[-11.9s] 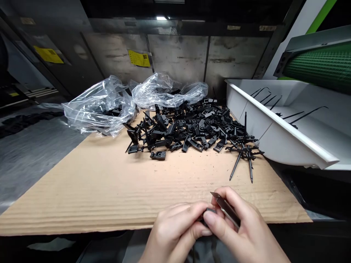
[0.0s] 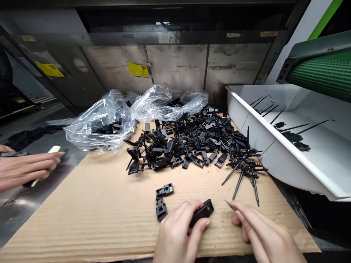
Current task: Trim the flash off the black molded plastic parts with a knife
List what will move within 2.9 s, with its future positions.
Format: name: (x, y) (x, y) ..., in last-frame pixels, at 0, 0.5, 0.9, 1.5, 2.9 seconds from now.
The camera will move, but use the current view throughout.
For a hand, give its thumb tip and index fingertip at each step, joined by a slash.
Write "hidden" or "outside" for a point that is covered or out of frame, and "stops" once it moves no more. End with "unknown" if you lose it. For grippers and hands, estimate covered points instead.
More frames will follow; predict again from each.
craft knife: (231, 207) hidden hidden hidden (228, 217)
left hand: (203, 219)/(206, 209) (198, 207)/(204, 212) stops
right hand: (245, 219)/(229, 205) (224, 215)/(215, 210) (227, 219)/(217, 215) (233, 218)/(216, 215) (230, 217)/(218, 210)

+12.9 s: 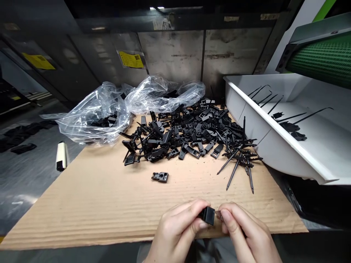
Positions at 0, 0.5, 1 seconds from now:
craft knife: (219, 215) (219, 215) (232, 212)
left hand: (206, 219)/(213, 213) (204, 220)/(212, 208) (203, 217)/(212, 206)
right hand: (224, 214)/(222, 231) (224, 219)/(216, 222) (227, 217)/(222, 219)

